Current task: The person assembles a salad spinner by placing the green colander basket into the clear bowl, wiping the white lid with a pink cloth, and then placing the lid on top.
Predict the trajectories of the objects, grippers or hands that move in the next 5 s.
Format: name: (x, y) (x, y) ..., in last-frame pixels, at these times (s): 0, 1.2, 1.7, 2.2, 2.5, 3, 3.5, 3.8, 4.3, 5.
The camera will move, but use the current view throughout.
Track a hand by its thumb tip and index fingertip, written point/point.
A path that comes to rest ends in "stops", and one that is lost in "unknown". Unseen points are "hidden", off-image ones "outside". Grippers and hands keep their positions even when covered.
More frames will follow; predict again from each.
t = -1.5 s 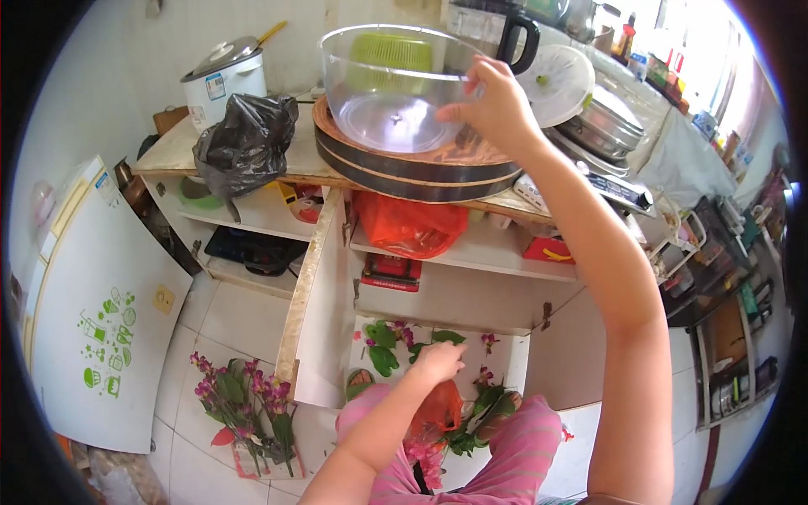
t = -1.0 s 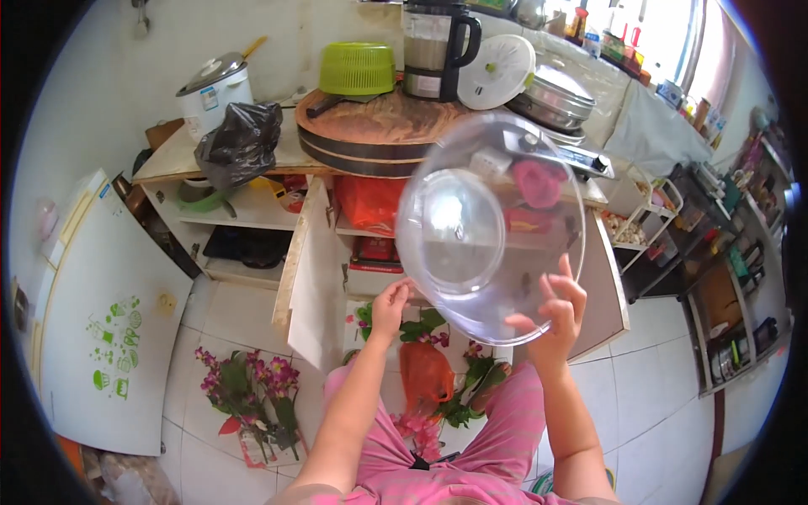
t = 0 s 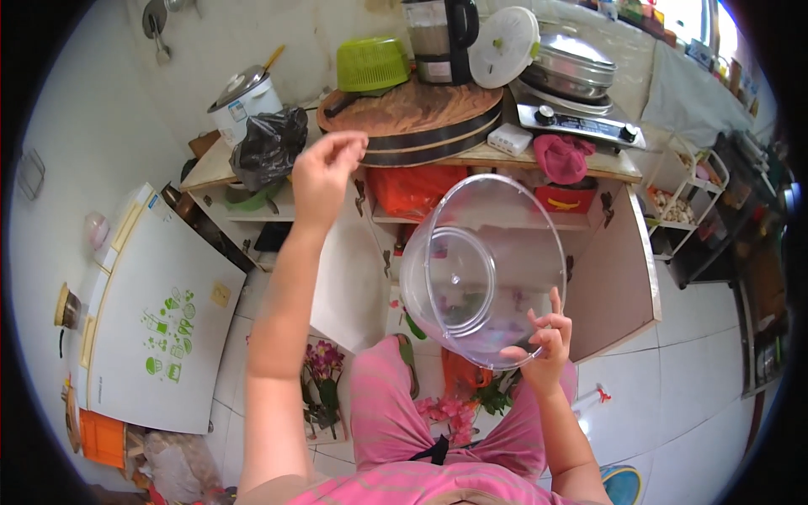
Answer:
clear plastic bowl: (482, 273) (465, 275) (483, 265) (507, 242) (527, 242) (528, 243) (529, 258) (520, 284) (502, 334) (487, 304)
green colander basket: (372, 64) (367, 64) (475, 65) (563, 126) (572, 124) (538, 122) (465, 171) (524, 252) (532, 275) (486, 303)
left hand: (355, 145)/(360, 136) (375, 81)/(370, 59) (443, 122)/(442, 71) (527, 164)/(555, 115) (559, 176)/(566, 110) (524, 142)/(492, 105) (435, 204)/(454, 196) (461, 258)/(499, 265) (476, 313)/(468, 330) (431, 337)/(437, 323)
right hand: (501, 353)/(536, 339) (485, 330)/(509, 322) (501, 321)/(518, 317) (511, 301)/(534, 300) (527, 302)/(547, 302) (530, 307)/(547, 301) (521, 308)/(537, 302) (524, 319)/(534, 301) (534, 347)/(547, 346) (515, 363)/(524, 365)

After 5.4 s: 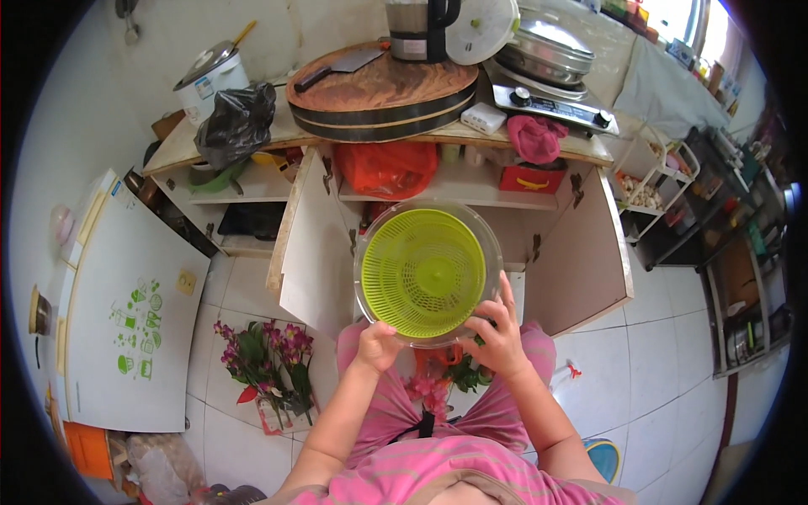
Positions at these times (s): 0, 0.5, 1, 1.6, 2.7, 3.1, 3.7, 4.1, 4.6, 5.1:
clear plastic bowl: (428, 273) (423, 271) (434, 283) (455, 280) (400, 233) (377, 70) (364, 66) stops
green colander basket: (424, 273) (420, 271) (432, 283) (455, 280) (400, 230) (377, 66) (364, 64) stops
white spinner lid with green crank: (481, 27) (481, 27) (485, 28) (557, 110) (548, 224) (537, 234) (509, 210) (454, 241) (407, 239) (396, 245)
left hand: (391, 330)/(409, 307) (379, 327)/(392, 310) (390, 330)/(406, 314) (413, 328)/(425, 312) (326, 291)/(348, 268) (328, 49)/(340, 74) (462, 187)/(478, 209) (407, 273)/(414, 245) (356, 266)/(360, 233) (350, 287)/(352, 259)
right hand: (471, 330)/(475, 322) (512, 55)/(525, 50) (511, 19)/(523, 27) (623, 143)/(619, 140) (579, 258)/(592, 250) (567, 267)/(580, 260) (533, 263)/(545, 254) (467, 320)/(476, 287) (506, 228)/(512, 214) (531, 148)/(537, 150)

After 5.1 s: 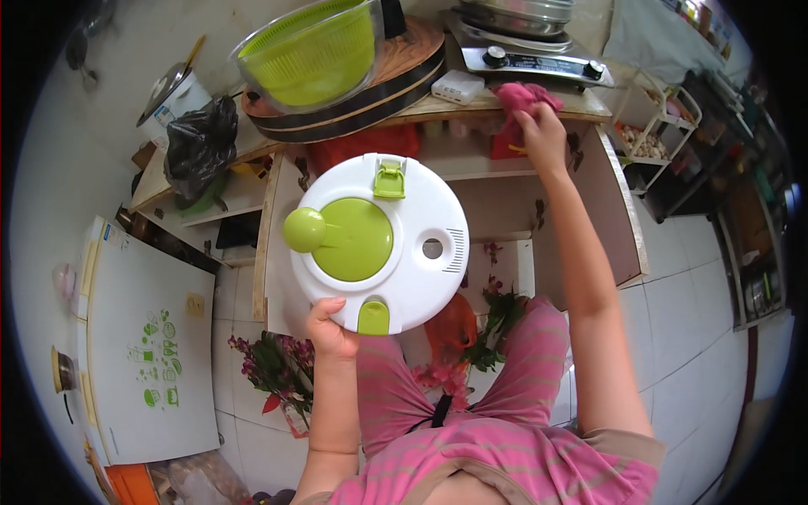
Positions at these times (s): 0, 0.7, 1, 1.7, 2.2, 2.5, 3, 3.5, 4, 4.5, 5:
white spinner lid with green crank: (380, 244) (427, 282) (441, 295) (410, 287) (416, 286) (411, 292) (440, 284) (429, 268) (420, 280) (425, 287) (435, 288)
pink cloth: (524, 104) (515, 287) (508, 266) (474, 336) (501, 314) (501, 349) (519, 346) (515, 333) (466, 339) (508, 312) (525, 314)
left hand: (336, 299)/(336, 266) (396, 341)/(386, 299) (407, 357)/(402, 310) (365, 350)/(366, 304) (367, 349)/(361, 306) (355, 350)/(351, 305) (373, 321)/(380, 290) (377, 309)/(376, 279) (404, 325)/(405, 301) (407, 338)/(405, 313) (415, 349)/(407, 315)
right hand: (516, 112)/(523, 113) (480, 290)/(485, 291) (478, 259)/(485, 255) (442, 359)/(434, 349) (479, 317)/(477, 304) (503, 341)/(496, 332) (499, 325)/(490, 305) (501, 300)/(495, 281) (457, 322)/(464, 316) (489, 298)/(495, 294) (509, 299)/(515, 295)

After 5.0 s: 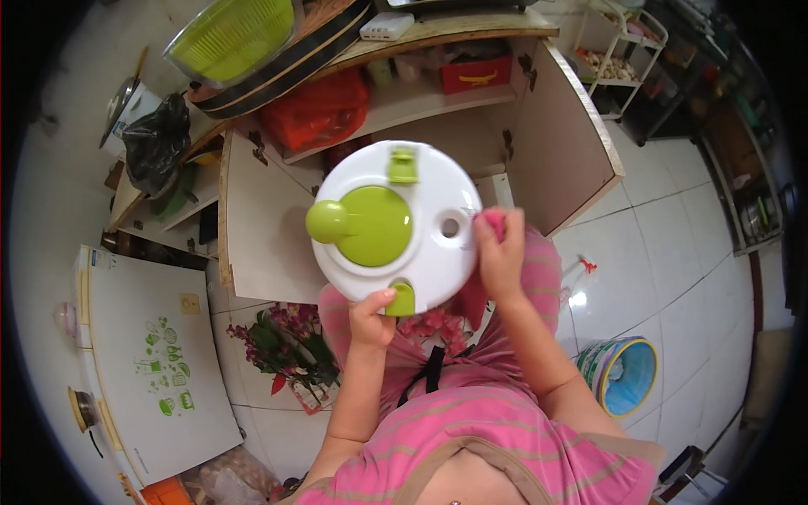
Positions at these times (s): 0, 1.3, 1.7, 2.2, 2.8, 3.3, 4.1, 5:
white spinner lid with green crank: (396, 227) (409, 246) (410, 224) (413, 205) (384, 175) (359, 167) (371, 177) (381, 214)
pink cloth: (487, 232) (508, 257) (506, 268) (520, 238) (482, 238) (437, 217) (458, 213) (479, 208)
left hand: (387, 294)/(375, 261) (390, 299)/(408, 291) (365, 274)/(319, 249) (361, 280)/(330, 241) (349, 237)/(334, 232) (339, 224)/(324, 223) (339, 228)/(315, 221) (326, 272)/(315, 250)
right hand: (474, 224)/(480, 219) (488, 250)/(479, 232) (497, 235)/(487, 211) (505, 206)/(496, 190) (478, 164)/(478, 155) (448, 147)/(450, 131) (454, 129)/(459, 116) (457, 154)/(459, 154)

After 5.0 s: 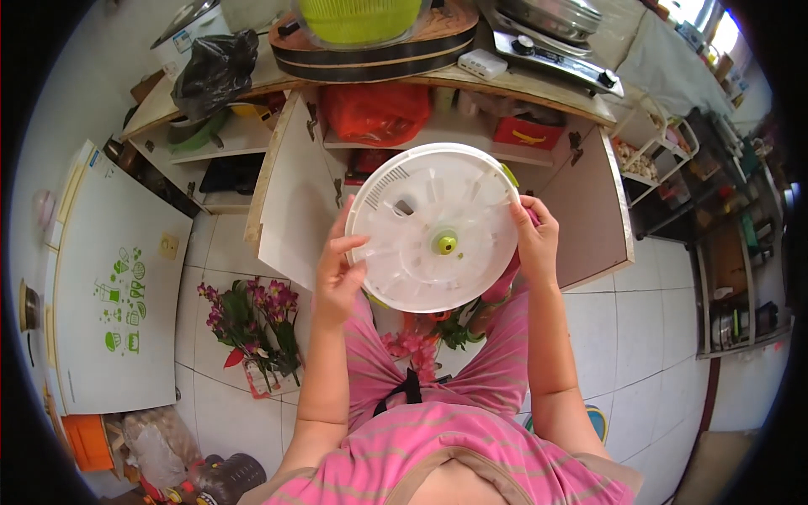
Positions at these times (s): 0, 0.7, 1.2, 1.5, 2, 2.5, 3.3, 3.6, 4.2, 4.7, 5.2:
white spinner lid with green crank: (434, 229) (429, 257) (443, 272) (424, 261) (425, 270) (409, 257) (411, 254) (396, 248) (405, 241) (417, 243) (408, 235)
pink cloth: (515, 252) (448, 218) (459, 238) (489, 227) (493, 249) (471, 282) (444, 282) (458, 272) (439, 285) (422, 291) (428, 298)
left hand: (363, 263)/(365, 239) (389, 259)/(361, 225) (391, 268)/(367, 238) (370, 262)/(359, 244) (368, 267)/(364, 254) (348, 256)/(342, 243) (359, 260)/(356, 246) (356, 267)/(347, 256) (363, 274)/(352, 262) (354, 264)/(342, 236) (358, 263)/(342, 238)
right hand: (514, 201)/(512, 201) (420, 248)/(404, 237) (425, 259)/(413, 245) (494, 217)/(494, 198) (494, 234)/(493, 218) (433, 318)/(421, 306) (426, 309)/(419, 292) (450, 289)/(448, 278) (416, 305)/(420, 294) (399, 328)/(390, 311) (415, 335)/(405, 321)

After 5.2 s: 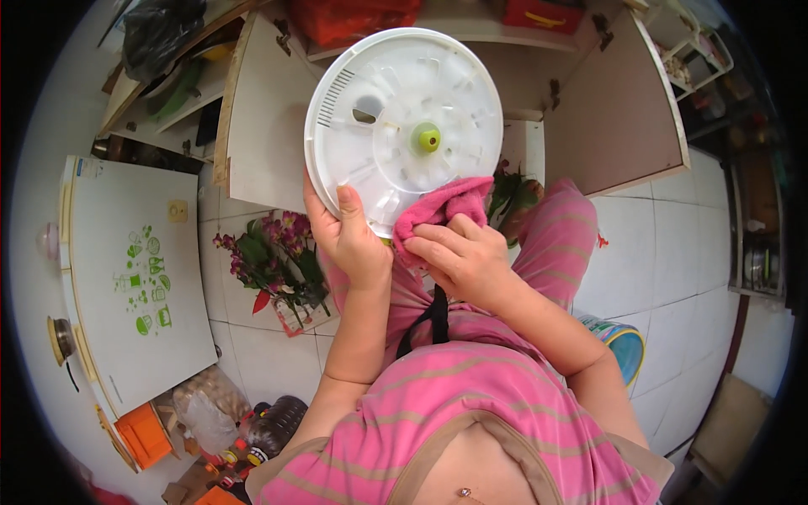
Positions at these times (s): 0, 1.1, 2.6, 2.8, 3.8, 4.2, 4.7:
white spinner lid with green crank: (404, 134) (401, 146) (390, 139) (410, 142) (409, 153) (397, 144) (406, 143)
pink cloth: (442, 210) (512, 207) (490, 186) (501, 115) (517, 114) (550, 103) hidden
left hand: (343, 180)/(324, 153) (316, 196)/(314, 165) (319, 178)/(305, 153) (345, 177)/(332, 150) (353, 185)/(336, 156) (340, 160)/(324, 136) (349, 159)/(333, 139)
right hand: (431, 256)/(415, 241) (527, 205)/(528, 185) (492, 178)/(504, 159) (507, 116)/(520, 102) (527, 92)/(523, 79) (554, 88)/(547, 76) unknown

